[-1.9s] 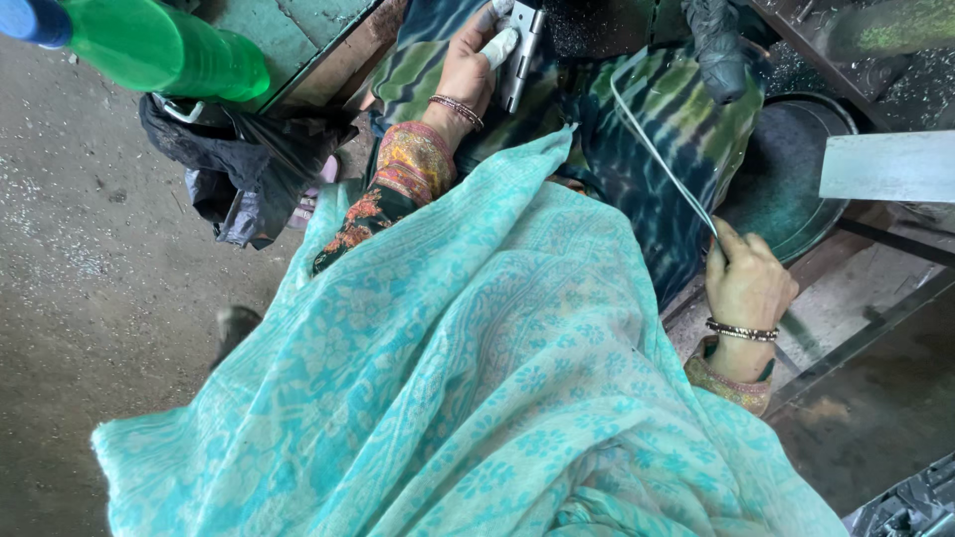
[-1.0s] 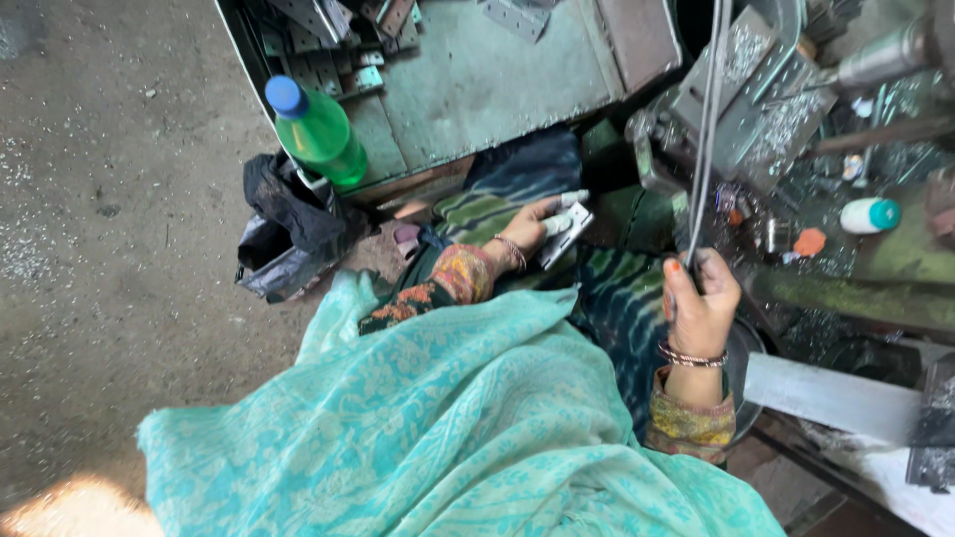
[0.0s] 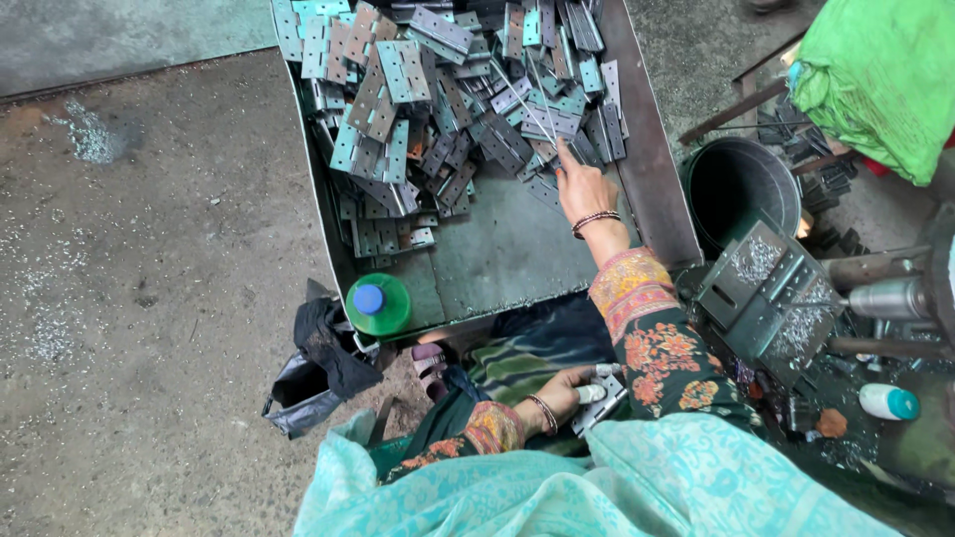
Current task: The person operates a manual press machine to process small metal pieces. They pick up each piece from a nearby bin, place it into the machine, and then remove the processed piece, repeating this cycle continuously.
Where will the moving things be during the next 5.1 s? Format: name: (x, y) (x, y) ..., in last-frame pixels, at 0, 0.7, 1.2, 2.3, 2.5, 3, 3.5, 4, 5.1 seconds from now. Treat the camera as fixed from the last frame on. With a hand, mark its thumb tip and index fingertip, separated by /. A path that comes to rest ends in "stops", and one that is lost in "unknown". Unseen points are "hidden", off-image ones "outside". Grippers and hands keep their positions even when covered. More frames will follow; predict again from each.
long metal tongs: (537, 104) (574, 170) (596, 265) (615, 252) (629, 278) (707, 464) outside hidden hidden
steel hinge: (600, 403) (596, 401) (593, 398) (587, 391) (572, 388) (540, 351) (549, 334) (544, 340) (618, 341)
steel hinge: hidden (555, 196) (525, 269) stops
shiny steel hinge: hidden hidden (568, 225) (589, 228) stops
left hand: (601, 393)/(612, 374) (597, 394)/(609, 373) (597, 389)/(609, 369) (590, 381)/(603, 363) (578, 374)/(588, 354) (540, 344)/(551, 323) (547, 334)/(561, 311) (550, 339)/(569, 313) (615, 334)/(633, 309)
right hand: (559, 173)/(559, 138) (587, 234)/(590, 206) (615, 314)/(617, 284) (613, 297)/(618, 282) (621, 312)/(630, 297) outside outside outside outside

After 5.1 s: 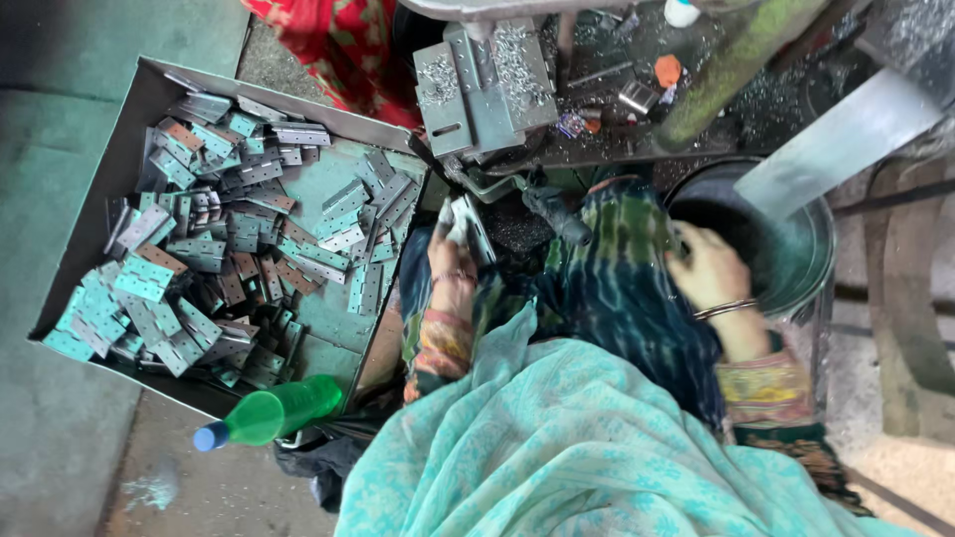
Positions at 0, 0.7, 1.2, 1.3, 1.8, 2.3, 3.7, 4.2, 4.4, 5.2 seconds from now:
steel hinge: (472, 228) (489, 115) (471, 109) (472, 107) (478, 105) (476, 85) (476, 75) (505, 128) (505, 138) (513, 117)
machine lever with black wrapped handle: (560, 218) (560, 218) (534, 209) (540, 214) (549, 223) (554, 225) (557, 231) (556, 220) stops
left hand: (460, 231)/(448, 204) (512, 158)/(507, 129) (484, 148)/(478, 137) (492, 142)/(480, 135) (493, 138)/(484, 132) (487, 122)/(481, 113) (473, 94)/(471, 74) (497, 177)/(494, 145) (502, 174)/(495, 155) (465, 136)/(455, 116)
right hand: (670, 255)/(676, 224) (623, 238)/(621, 206) (541, 240)/(542, 184) (549, 248)/(556, 195) (555, 249)/(566, 207) (557, 250)/(568, 211) (561, 251)/(572, 211) (561, 239)/(573, 200) (561, 239)/(571, 198) (544, 128)/(541, 105)

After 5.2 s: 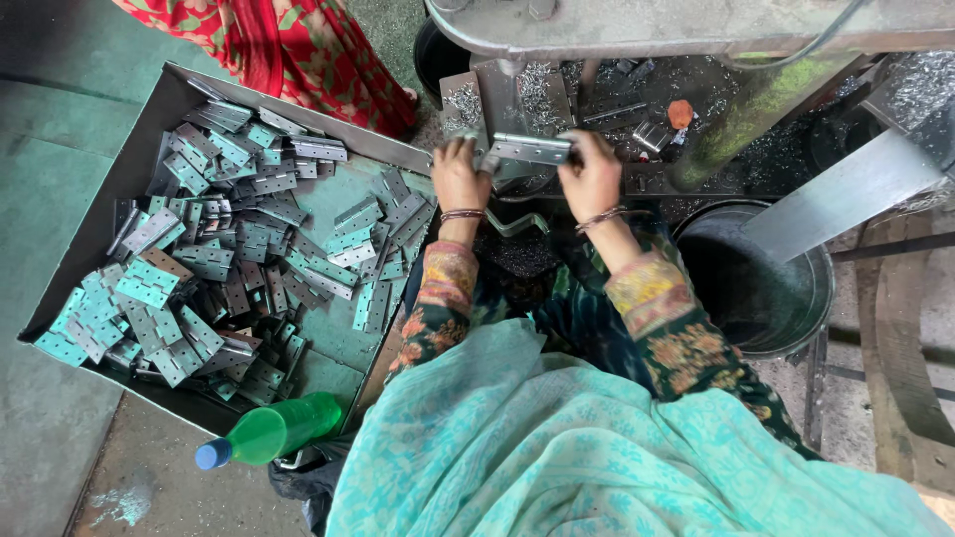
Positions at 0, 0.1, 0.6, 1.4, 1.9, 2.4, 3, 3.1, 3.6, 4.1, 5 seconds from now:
steel hinge: (531, 149) (512, 153) (517, 143) (520, 120) (519, 106) (514, 101) (515, 83) (515, 87) (510, 71) (506, 83) (506, 83)
steel hinge: (325, 274) (325, 274) (325, 274) (325, 274) (325, 274) (325, 274) (325, 274) (325, 274) (325, 274) (325, 274) (342, 298)
machine lever with black wrapped handle: (564, 251) (564, 246) (563, 229) (575, 251) (579, 249) (576, 255) (578, 261) (577, 260) (577, 256) (572, 243) (574, 256)
left hand: (482, 162)/(475, 142) (480, 156)/(469, 140) (518, 179)/(511, 159) (513, 160)/(515, 140) (507, 151)/(514, 130) (521, 144)/(516, 128) (521, 137)/(518, 129) (520, 140)/(517, 129) (518, 132)/(516, 114) (445, 205)/(430, 193) (381, 297)/(351, 298)
right hand: (560, 164)/(560, 142) (544, 177)/(538, 156) (562, 242)/(570, 206) (577, 278)/(592, 237) (582, 277)/(595, 233) (576, 273)/(591, 235) (577, 280)/(592, 243) (575, 275)/(590, 236) (572, 276)/(587, 240) (576, 265)/(588, 221) (578, 272)/(591, 231)

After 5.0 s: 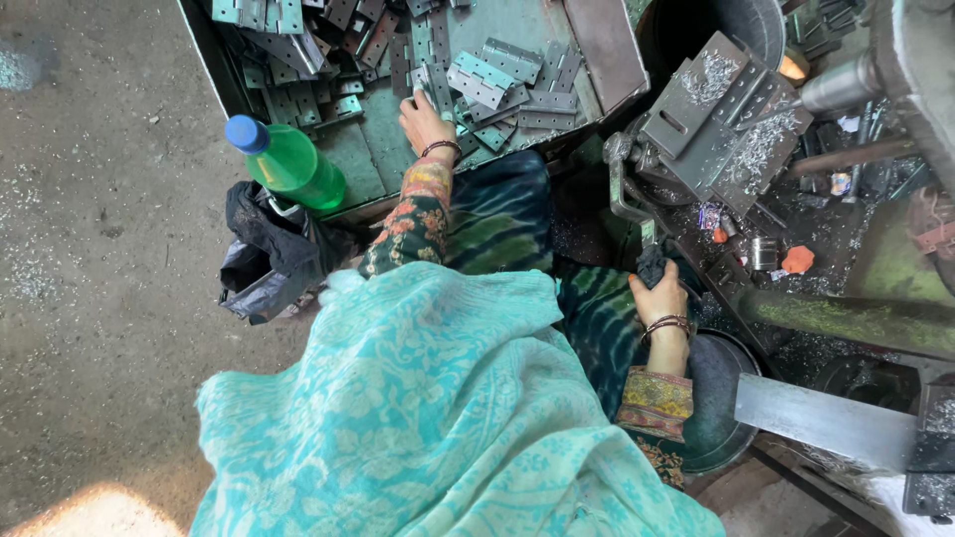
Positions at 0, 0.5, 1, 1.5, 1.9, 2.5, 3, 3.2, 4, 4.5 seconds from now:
steel hinge: (433, 87) (433, 88) (512, 69) (681, 167) (692, 153) (707, 131) (707, 113) (704, 108) (704, 105) (717, 126)
machine lever with black wrapped handle: (651, 265) (646, 262) (647, 255) (644, 250) (652, 246) (664, 239) (664, 231) (663, 226) (656, 223) (668, 241)
left hand: (442, 121)/(418, 91) (436, 107)/(400, 83) (504, 87)/(463, 61) (644, 155)/(638, 121) unknown
right hand: (631, 277)/(669, 258) (629, 274)/(670, 255) (627, 269)/(666, 250) (627, 264)/(669, 242) (632, 261)/(672, 242) (647, 256)/(678, 244) (648, 252)/(677, 238) (648, 251)/(674, 238) (647, 245)/(671, 231) (655, 256)/(686, 242)

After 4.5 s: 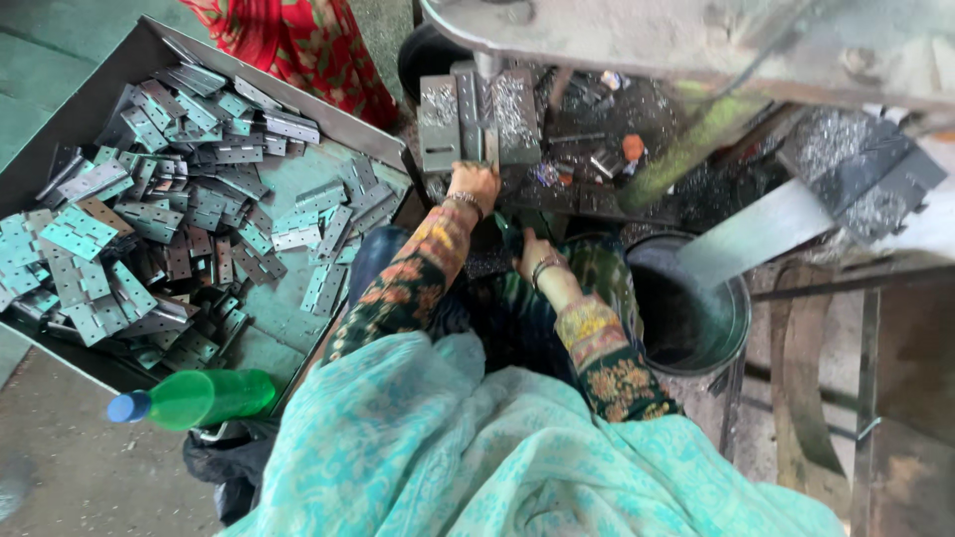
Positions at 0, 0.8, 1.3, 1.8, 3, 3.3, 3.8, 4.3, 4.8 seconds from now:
steel hinge: (480, 146) (487, 138) (494, 133) (490, 115) (491, 99) (497, 144) (500, 152) (503, 161) (546, 158)
machine lever with black wrapped handle: (515, 243) (522, 274) (528, 274) (534, 264) (528, 268) (530, 249) (528, 249) (528, 251) (549, 276)
left hand: (489, 184)/(489, 172) (491, 173)/(486, 163) (496, 168)/(491, 161) (494, 154)/(488, 148) (494, 140)/(488, 127) (500, 176)/(494, 173) (498, 193)/(496, 186) (500, 188)/(498, 177) (510, 155)/(505, 148)
right hand: (514, 261)/(529, 233) (522, 289)/(537, 253) (530, 295)/(547, 259) (538, 289)/(553, 252) (527, 282)/(545, 249) (533, 273)/(550, 235) (530, 270)/(547, 235) (527, 271)/(545, 237) (553, 176)/(561, 162)

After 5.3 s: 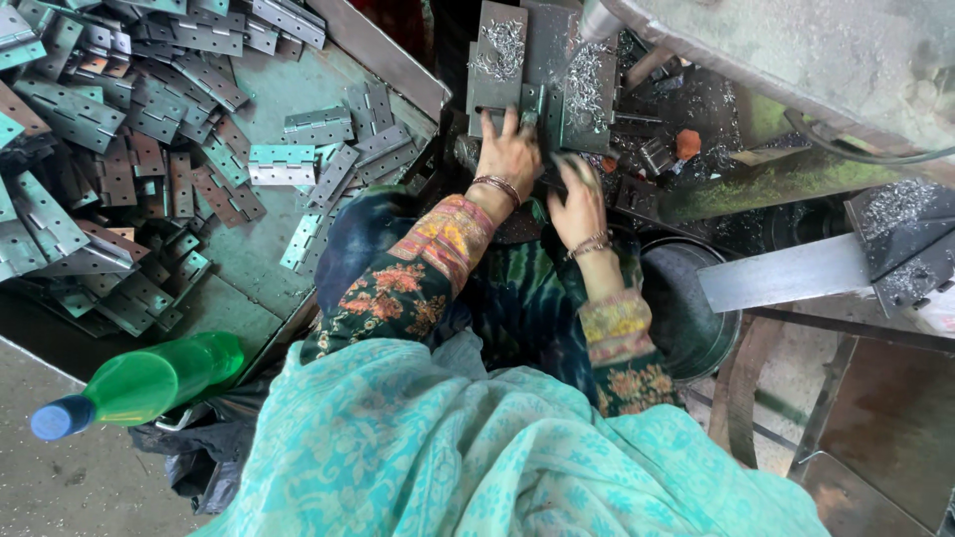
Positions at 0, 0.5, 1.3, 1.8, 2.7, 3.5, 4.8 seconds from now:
steel hinge: (543, 119) (537, 109) (540, 79) (542, 84) (544, 87) (541, 77) (535, 54)
machine lever with black wrapped handle: (552, 276) (537, 272) (540, 266) (538, 267) (544, 266) (548, 254) (541, 242)
left hand: (533, 163)/(527, 143) (532, 152)/(525, 141) (530, 133)/(528, 122) (535, 137)/(527, 128) (537, 131)/(528, 123) (533, 126)/(528, 116) (307, 235)/(287, 212)
right hand: (553, 196)/(556, 159) (528, 282)/(552, 247) (530, 280)/(555, 247) (528, 279)/(553, 246) (535, 277)/(559, 244) (540, 277)/(563, 242) (536, 261)/(557, 224)

